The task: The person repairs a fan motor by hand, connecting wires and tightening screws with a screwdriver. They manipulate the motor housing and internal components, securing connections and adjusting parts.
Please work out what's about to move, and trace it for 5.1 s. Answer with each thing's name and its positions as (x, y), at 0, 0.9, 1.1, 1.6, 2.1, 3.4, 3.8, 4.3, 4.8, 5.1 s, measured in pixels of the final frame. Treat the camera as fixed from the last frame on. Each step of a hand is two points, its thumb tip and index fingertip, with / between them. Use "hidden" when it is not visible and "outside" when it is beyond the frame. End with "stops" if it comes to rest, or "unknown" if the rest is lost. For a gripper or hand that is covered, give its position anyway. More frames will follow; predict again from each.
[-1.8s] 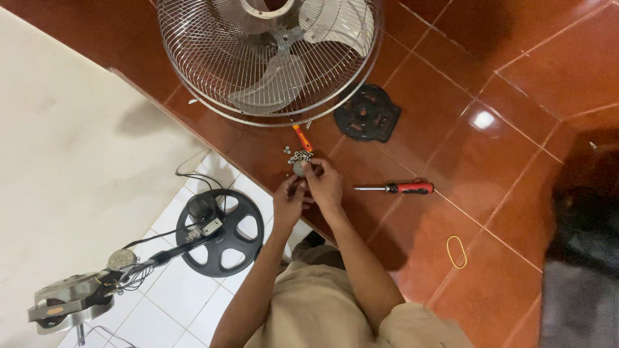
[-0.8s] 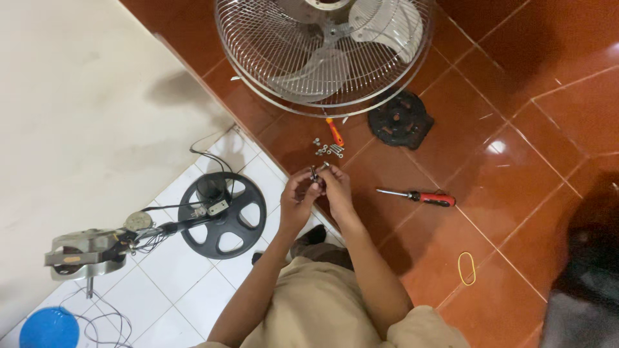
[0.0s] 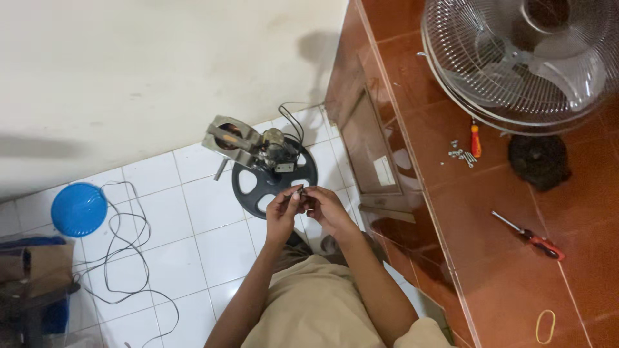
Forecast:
small round metal bracket: (302, 194) (260, 197) (265, 196) (279, 192) (290, 192) (291, 201) (288, 205) stops
left hand: (297, 196)/(300, 187) (252, 200)/(251, 193) (257, 201)/(254, 193) (267, 197)/(270, 189) (284, 195)/(281, 190) (280, 200)/(287, 210) (271, 205)/(287, 209) stops
right hand: (310, 191)/(305, 195) (266, 187)/(266, 197) (269, 194)/(269, 193) (281, 186)/(279, 185) (291, 188)/(287, 185) (294, 186)/(292, 194) (289, 190)/(297, 199) (288, 190)/(292, 196) (289, 192)/(294, 198) (289, 193)/(289, 194)

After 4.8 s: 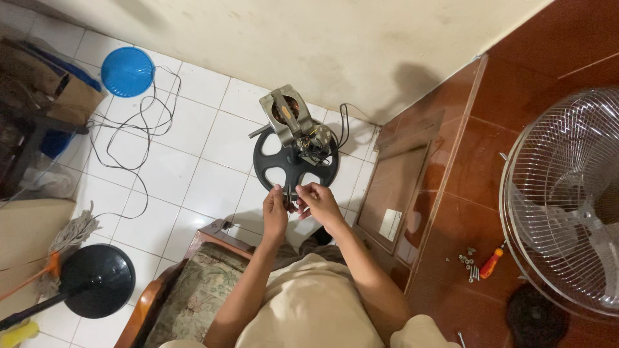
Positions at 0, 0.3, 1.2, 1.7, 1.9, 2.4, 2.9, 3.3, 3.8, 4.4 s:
small round metal bracket: (290, 197) (289, 197) (295, 193) (303, 184) (303, 185) (300, 185) (303, 186) (302, 184) (297, 180) (290, 170)
left hand: (276, 187)/(286, 201) (277, 187)/(287, 201) (283, 185)/(294, 198) (287, 183)/(299, 193) (289, 181)/(301, 192) (289, 184)/(301, 191) (294, 185)/(303, 189) (292, 185)/(305, 182) (287, 180)/(300, 182) (280, 170)/(292, 171)
right hand: (298, 189)/(298, 195) (298, 190)/(297, 189) (303, 185)/(298, 181) (296, 187)/(297, 181) (296, 189)/(295, 181) (302, 189)/(298, 181) (302, 187)/(298, 183) (297, 192)/(301, 176) (291, 190)/(296, 171) (286, 176)/(293, 164)

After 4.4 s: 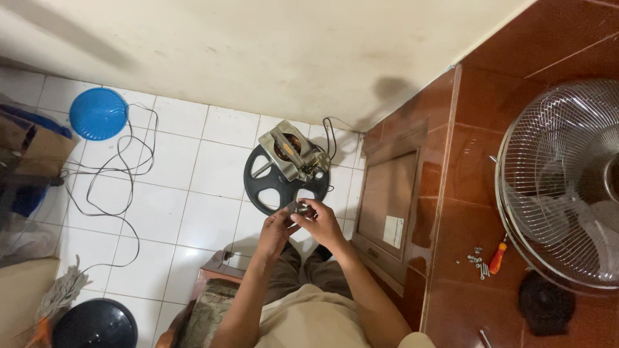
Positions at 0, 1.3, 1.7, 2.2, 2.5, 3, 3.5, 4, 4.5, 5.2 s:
small round metal bracket: (295, 208) (284, 195) (293, 200) (294, 201) (281, 192) hidden hidden hidden (275, 175) (274, 171)
fan motor on black stand: (287, 148) (277, 147) (285, 141) (276, 145) (280, 147) (287, 162) (289, 161) (286, 156) (287, 151) (285, 141)
left hand: (285, 209)/(296, 207) (280, 193)/(287, 189) (291, 196)/(297, 192) (291, 199)/(295, 193) (282, 188)/(286, 184) (286, 185)/(288, 189) (278, 169)/(281, 167) (281, 165)/(282, 161) (268, 174)/(273, 168) (270, 176)/(274, 168)
right hand: (294, 217)/(297, 202) (316, 179)/(311, 182) (324, 152)/(321, 159) (315, 150)/(311, 148) (309, 157)/(309, 158) (306, 176)/(306, 172) (306, 182)/(305, 177) (294, 184)/(295, 189) (295, 177)/(293, 176) (291, 178)/(298, 173)

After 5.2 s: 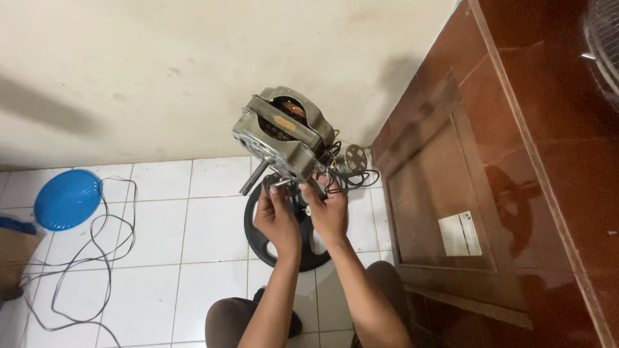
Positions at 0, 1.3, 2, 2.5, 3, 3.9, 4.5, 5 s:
small round metal bracket: (279, 182) hidden hidden (291, 202) (292, 204) (296, 203) (292, 205) (290, 202)
fan motor on black stand: (284, 128) (271, 129) (266, 133) (263, 128) stops
left hand: (274, 189)/(277, 179) (290, 194)/(286, 179) (296, 195)/(273, 180) (298, 197)/(274, 181) (296, 199)/(277, 182) (303, 199)/(282, 186) (300, 198)/(280, 185) (304, 194)/(283, 186)
right hand: (304, 185)/(312, 179) (301, 193)/(307, 179) (309, 198)/(303, 189) (318, 183)/(319, 180) (303, 183)/(303, 185) (308, 181)/(305, 187) (308, 184)/(304, 185) (319, 177)/(313, 180)

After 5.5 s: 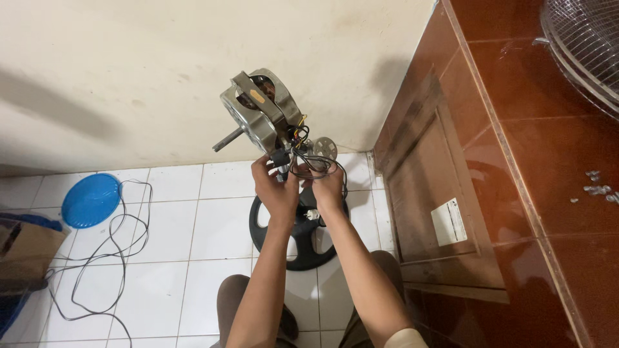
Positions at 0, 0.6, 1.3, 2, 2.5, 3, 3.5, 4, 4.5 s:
fan motor on black stand: (260, 106) (260, 103) (265, 106) (271, 114) (273, 102) (271, 101) (270, 102) stops
right hand: (310, 161)/(307, 164) (295, 162)/(291, 163) (302, 155)/(300, 156) (309, 167)/(308, 166) (302, 156)/(302, 152) (301, 149)/(298, 151) (302, 152)/(298, 154) (304, 156)/(298, 157) (303, 157)/(302, 161)

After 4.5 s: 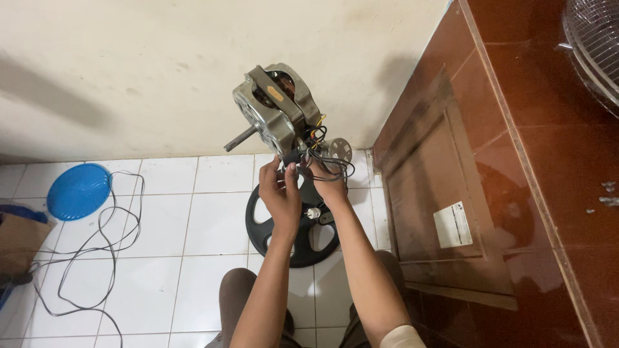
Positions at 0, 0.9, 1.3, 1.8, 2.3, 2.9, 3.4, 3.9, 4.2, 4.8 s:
fan motor on black stand: (277, 103) (280, 103) (280, 104) (281, 105) (280, 105) (287, 132) (284, 140) (285, 135) (287, 139) (287, 142)
left hand: (293, 165)/(282, 156) (294, 164)/(284, 154) (294, 165)/(282, 156) (294, 166)/(283, 155) (296, 169)/(291, 150) (301, 171)/(299, 166) (275, 187)/(264, 166) (259, 168)/(255, 127) (251, 161)/(271, 143) (298, 198)/(246, 158)
right hand: (309, 157)/(307, 161) (321, 156)/(312, 156) (318, 154)/(309, 158) (308, 159)/(303, 159) (284, 163)/(294, 157) (300, 182)/(304, 165) (301, 188)/(301, 171) (304, 185)/(308, 169) (309, 189)/(313, 170) (315, 188)/(313, 186)

